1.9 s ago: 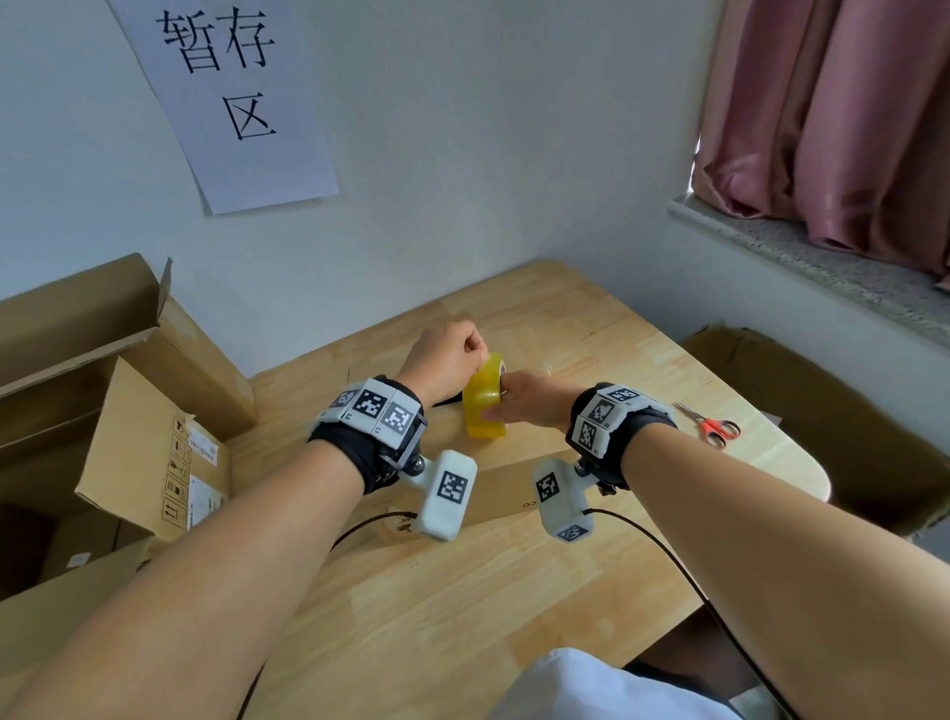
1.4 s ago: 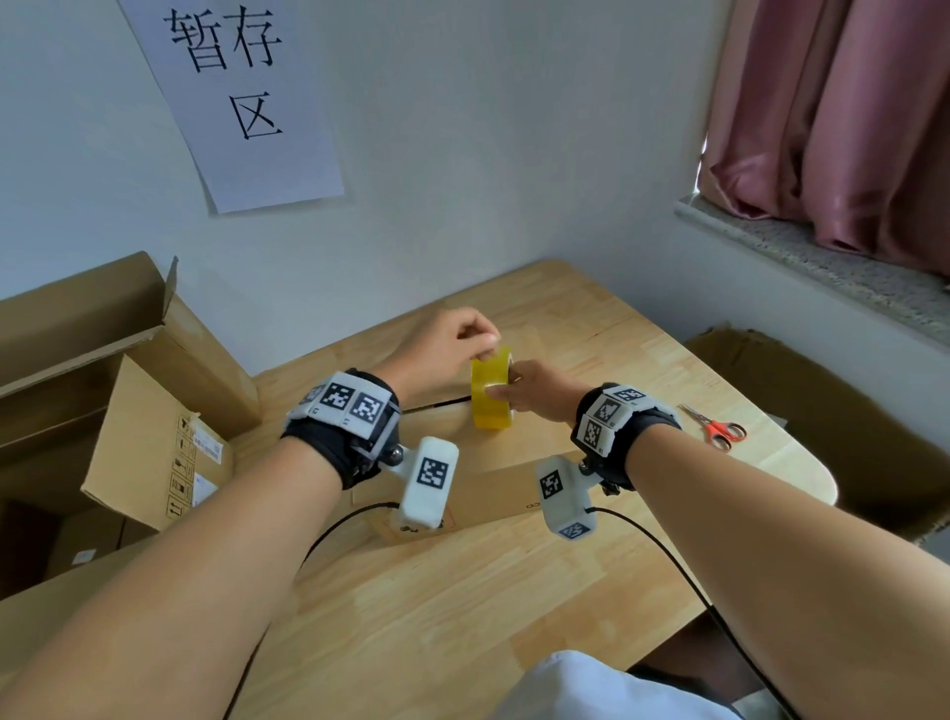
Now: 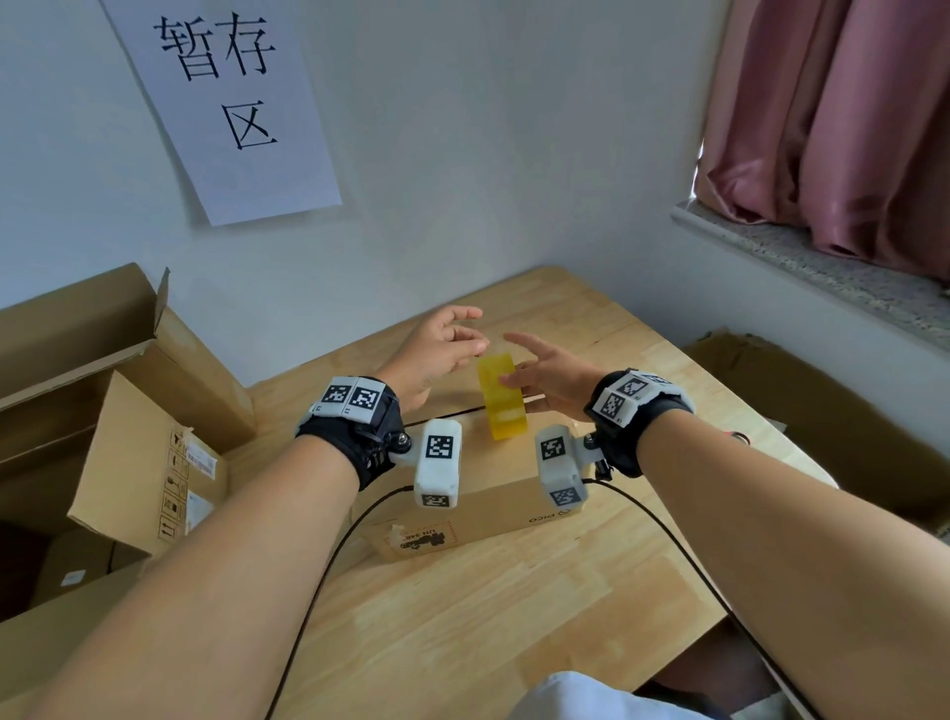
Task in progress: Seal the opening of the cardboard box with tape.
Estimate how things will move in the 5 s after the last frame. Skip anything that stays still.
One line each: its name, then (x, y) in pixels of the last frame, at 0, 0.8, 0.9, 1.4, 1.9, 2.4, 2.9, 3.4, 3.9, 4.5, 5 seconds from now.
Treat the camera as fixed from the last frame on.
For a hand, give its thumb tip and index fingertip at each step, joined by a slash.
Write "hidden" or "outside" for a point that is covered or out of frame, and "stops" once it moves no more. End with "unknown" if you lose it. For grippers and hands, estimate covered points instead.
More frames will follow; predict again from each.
yellow packing tape roll: (502, 398) (498, 404) (499, 405) (499, 406) (499, 406) (504, 398) (494, 402) (483, 401) (477, 399) (468, 388) (471, 393)
left hand: (484, 341)/(484, 316) (498, 369)/(504, 329) (495, 377)/(506, 331) (498, 374)/(499, 322) (507, 364)/(500, 364) (494, 352)/(491, 354) (474, 355)/(463, 363) (445, 364)/(442, 360) (463, 343)/(458, 337) (425, 319)/(431, 306) (394, 302)/(397, 286)
right hand: (498, 384)/(497, 338) (508, 351)/(506, 353) (506, 352)/(507, 354) (502, 345)/(500, 352) (508, 334)/(501, 308) (503, 376)/(515, 403) (492, 369)/(513, 394) (478, 373)/(482, 392) (464, 375)/(505, 396) (457, 369)/(460, 349) (450, 351)/(452, 348)

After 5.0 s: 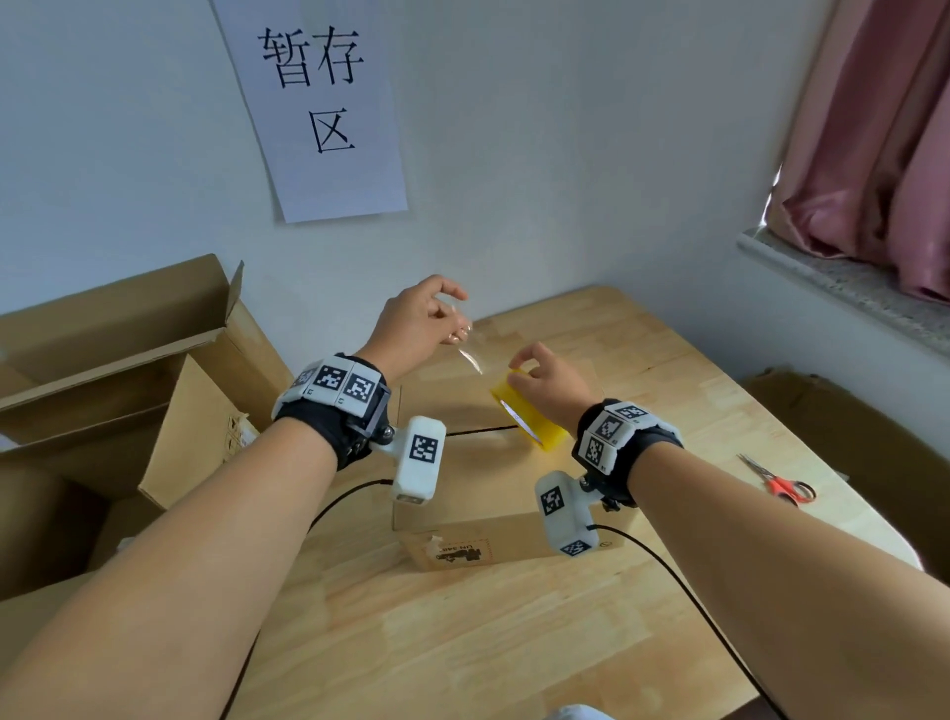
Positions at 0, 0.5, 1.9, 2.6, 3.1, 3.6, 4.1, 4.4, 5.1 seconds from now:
yellow packing tape roll: (528, 414) (533, 418) (519, 423) (497, 409) (478, 417) (476, 411) stops
left hand: (462, 316)/(466, 300) (454, 333)/(462, 320) (448, 377)/(444, 335) (416, 430)/(414, 411) (404, 354)/(415, 382) (424, 351)/(427, 357) (434, 337)/(436, 344) (476, 322)/(469, 329) (445, 309)/(445, 312)
right hand: (510, 369)/(512, 366) (512, 367)/(511, 371) (514, 382)/(466, 377) (484, 359)/(449, 355) (455, 373)/(422, 352) (441, 374)/(450, 349) (459, 381)/(472, 384) (452, 385)/(477, 400) (466, 391)/(469, 397)

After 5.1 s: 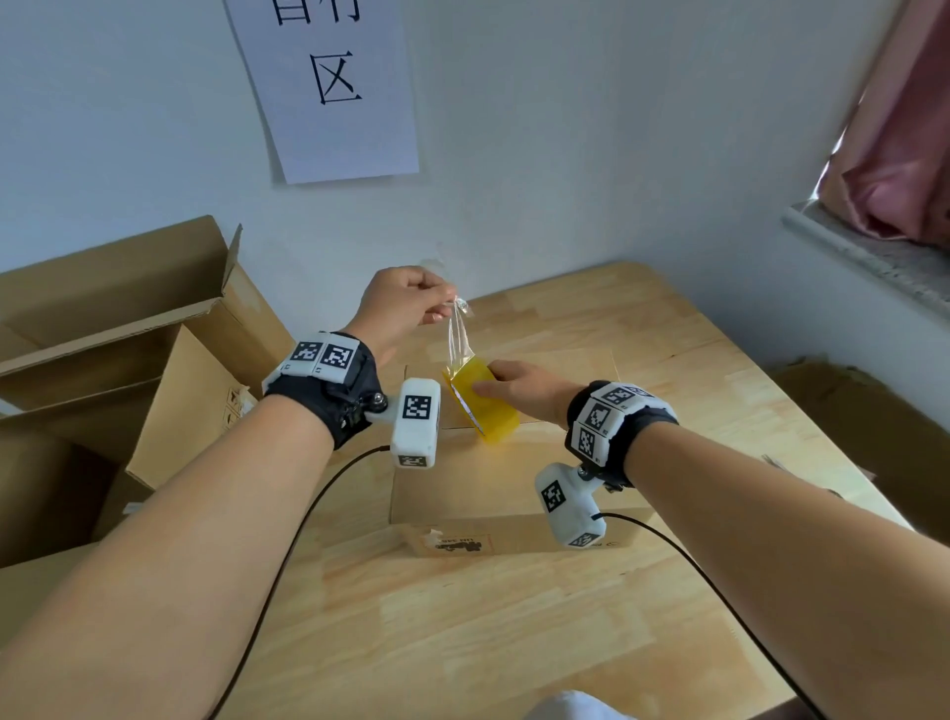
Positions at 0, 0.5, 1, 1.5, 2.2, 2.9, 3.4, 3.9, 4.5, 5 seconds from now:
yellow packing tape roll: (482, 398) (477, 394) (460, 394) (468, 406) (471, 407) (484, 405) (506, 411) (504, 418) (489, 419) (486, 418)
left hand: (451, 290)/(452, 294) (481, 273)/(476, 277) (368, 301)/(371, 308) (344, 368)/(351, 369) (376, 400)/(366, 398) (419, 420)/(401, 413) (413, 424)/(414, 419) (415, 424)/(408, 416) (388, 394)/(396, 403) (376, 416)/(381, 421)
right hand: (472, 383)/(475, 387) (463, 372)/(492, 392) (444, 374)/(473, 399) (437, 380)/(459, 395) (443, 376)/(465, 385) (458, 367)/(475, 375) (475, 365)/(519, 387) (462, 379)/(503, 400) (442, 386)/(485, 403) (458, 371)/(470, 388)

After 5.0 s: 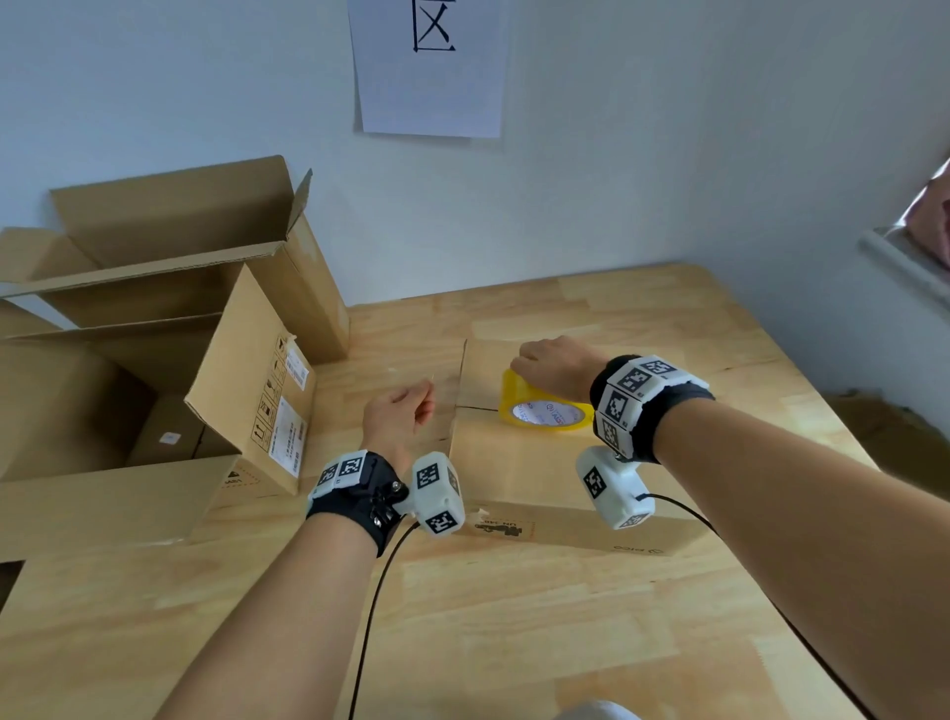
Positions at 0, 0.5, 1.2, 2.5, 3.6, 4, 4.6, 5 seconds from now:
yellow packing tape roll: (545, 404) (485, 395) (441, 378) (435, 366) (465, 385) (532, 406) (531, 432) (531, 432)
flat closed cardboard box: (572, 441) (572, 441) (572, 441) (572, 441) (572, 441) (572, 441) (571, 442) (538, 445)
left hand: (430, 385)/(434, 390) (415, 395)/(416, 398) (425, 407)/(428, 411) (451, 435)/(444, 432) (456, 424)/(456, 403) (462, 427)/(472, 427) (452, 424)/(451, 408) (430, 392)/(433, 378)
right hand: (525, 351)/(536, 371) (474, 371)/(508, 382) (464, 372)/(495, 379) (462, 368)/(491, 373) (447, 355)/(495, 375) (496, 352)/(518, 364) (691, 438)/(694, 396) (643, 460)/(628, 409)

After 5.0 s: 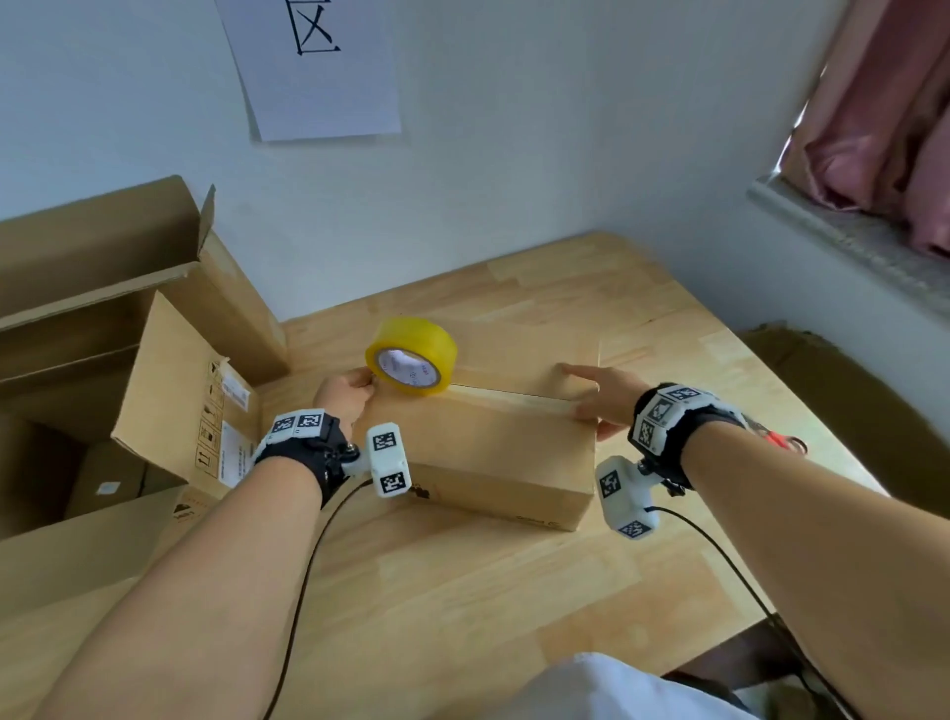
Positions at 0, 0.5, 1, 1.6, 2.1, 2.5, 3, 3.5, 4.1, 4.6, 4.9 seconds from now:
yellow packing tape roll: (411, 356) (411, 356) (411, 356) (411, 356) (349, 299) (415, 329) (454, 352) (474, 346) (490, 373) (480, 368) (476, 361)
flat closed cardboard box: (484, 417) (479, 420) (464, 411) (455, 414) stops
left hand: (372, 386)/(374, 373) (398, 416)/(364, 377) (428, 402)/(377, 368) (425, 403)/(374, 367) (425, 402)/(366, 363) (425, 401)/(369, 365) (425, 404)/(371, 368) (426, 402)/(373, 368) (425, 404)/(372, 368) (385, 399)/(346, 363) (384, 402)/(358, 338)
right hand: (577, 411)/(558, 367) (562, 414)/(552, 370) (539, 435)/(544, 387) (389, 288)/(405, 291) (382, 310)/(403, 333) (412, 322)/(440, 339) (429, 348)/(464, 349) (440, 338)/(442, 342) (462, 364)/(477, 381) (465, 365)/(474, 374) (461, 368)/(472, 374)

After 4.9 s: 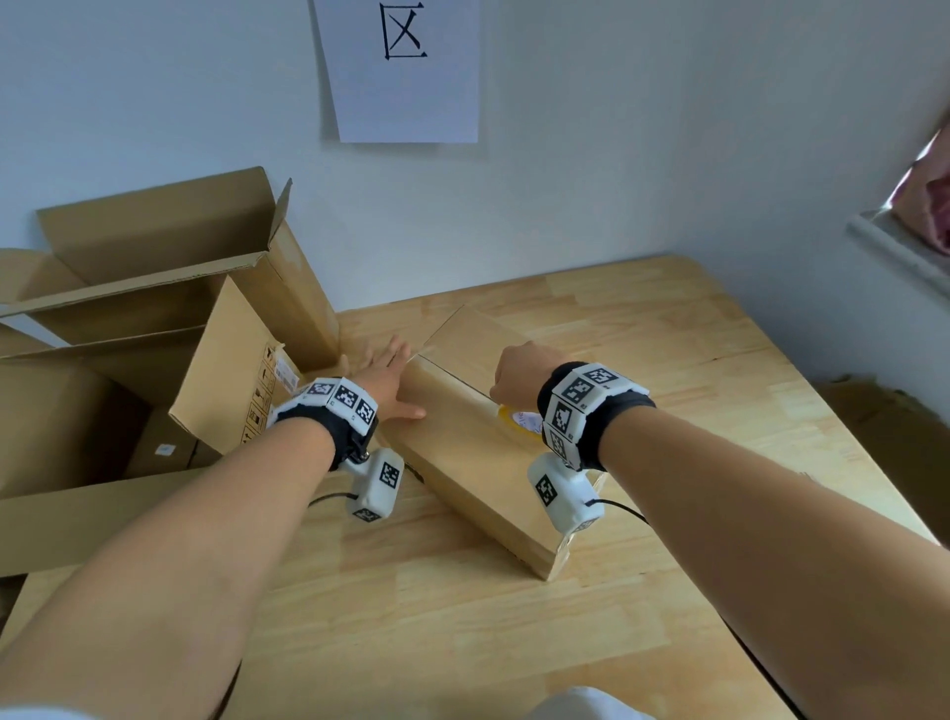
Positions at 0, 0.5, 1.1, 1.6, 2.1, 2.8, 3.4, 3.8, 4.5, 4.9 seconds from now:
yellow packing tape roll: (524, 420) (526, 417) (521, 419) (527, 412) (539, 412) (566, 443) (625, 478) (633, 487) (634, 506) (639, 508)
left hand: (424, 414)/(407, 345) (425, 414)/(427, 348) (427, 405)/(452, 364) (436, 410)/(476, 374) (455, 419)/(478, 379) (441, 419)/(477, 377) (436, 425)/(478, 376) stops
right hand: (506, 392)/(516, 401) (508, 391)/(520, 398) (505, 385)/(517, 392) (512, 379)/(525, 385) (506, 367)/(531, 382) (531, 399)/(566, 413) (599, 420)/(624, 443) (601, 427)/(623, 454) (610, 444)/(638, 474) (611, 444)/(644, 479)

